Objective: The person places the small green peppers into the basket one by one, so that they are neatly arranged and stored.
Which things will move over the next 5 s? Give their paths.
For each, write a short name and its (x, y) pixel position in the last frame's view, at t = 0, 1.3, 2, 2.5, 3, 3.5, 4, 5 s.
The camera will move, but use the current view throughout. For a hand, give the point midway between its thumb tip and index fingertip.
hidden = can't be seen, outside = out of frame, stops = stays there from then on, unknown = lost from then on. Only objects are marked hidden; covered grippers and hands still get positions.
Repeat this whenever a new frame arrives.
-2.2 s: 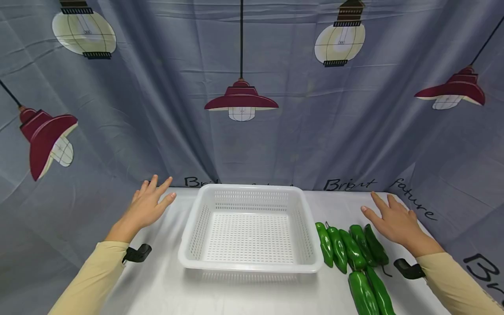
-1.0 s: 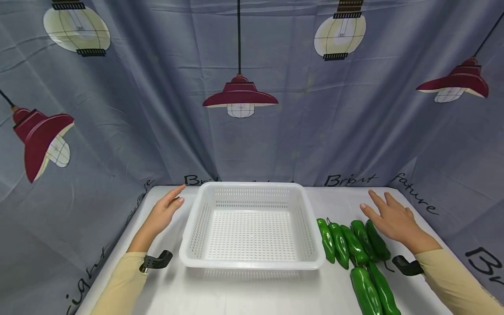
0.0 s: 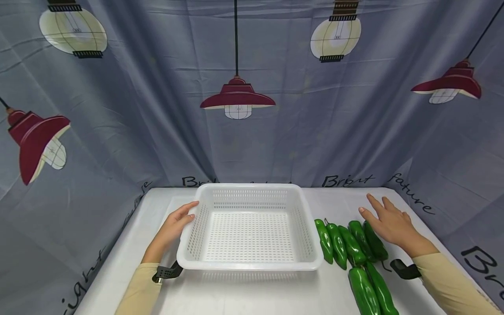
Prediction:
right hand: (372, 204) (381, 206) (384, 213) (382, 220) (381, 226) (380, 231) (375, 232) (372, 232)

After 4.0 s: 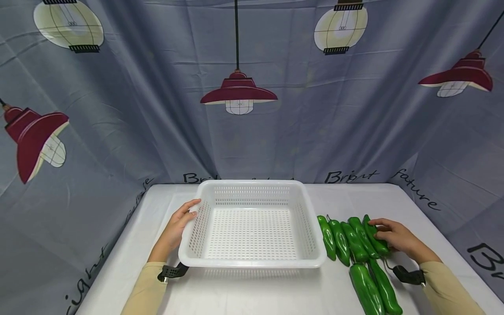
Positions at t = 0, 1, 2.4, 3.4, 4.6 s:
small green pepper: (375, 236) (377, 236) (366, 216) (324, 201) (249, 210)
right hand: (379, 229) (376, 230) (367, 209) (325, 193) (248, 205)

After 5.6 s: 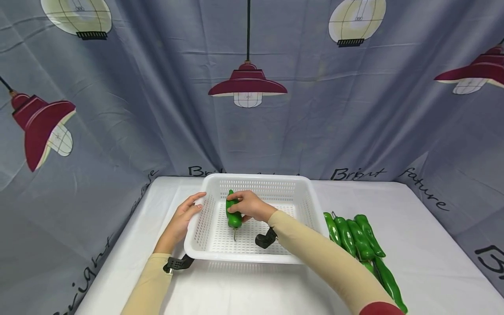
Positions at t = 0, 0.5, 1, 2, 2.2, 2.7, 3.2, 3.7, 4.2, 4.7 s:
small green pepper: (233, 211) (229, 213) (224, 215) (219, 219) stops
right hand: (231, 206) (227, 209) (222, 212) (220, 213) (220, 212) (225, 204) (246, 187) (297, 178) (343, 186) (380, 201)

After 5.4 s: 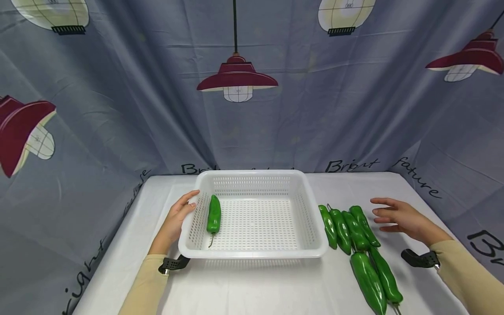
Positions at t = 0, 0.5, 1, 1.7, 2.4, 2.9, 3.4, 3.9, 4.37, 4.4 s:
small green pepper: (364, 225) (364, 225) (364, 225) (361, 223) (356, 223) (355, 223) (356, 222) (356, 220) (355, 215) (354, 214)
right hand: (378, 208) (373, 218) (370, 219) (368, 219) (361, 220) (359, 221) (360, 219) (362, 214) (361, 207) (361, 206)

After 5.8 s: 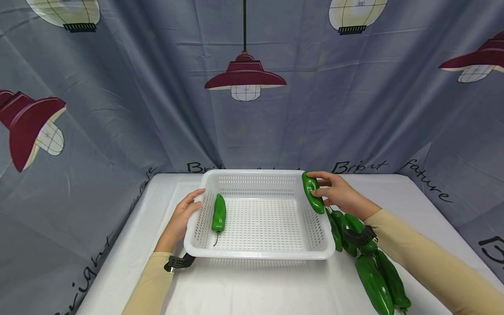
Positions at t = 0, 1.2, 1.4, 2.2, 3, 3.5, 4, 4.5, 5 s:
small green pepper: (313, 192) (258, 200) (252, 201) (233, 231) (229, 232) (221, 233) (217, 231) (232, 221) (232, 211)
right hand: (314, 183) (260, 193) (254, 194) (246, 209) (240, 220) (236, 222) (233, 221) (240, 203) (242, 200)

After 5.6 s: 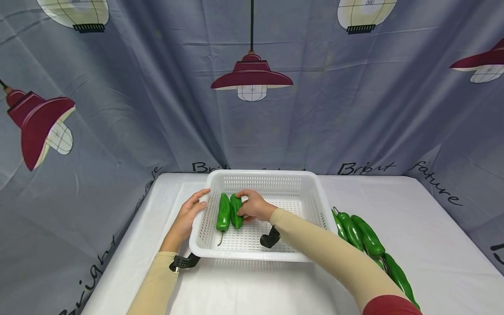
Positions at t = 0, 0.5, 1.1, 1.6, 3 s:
right hand: (240, 207) (240, 206) (255, 199) (294, 189) (375, 225)

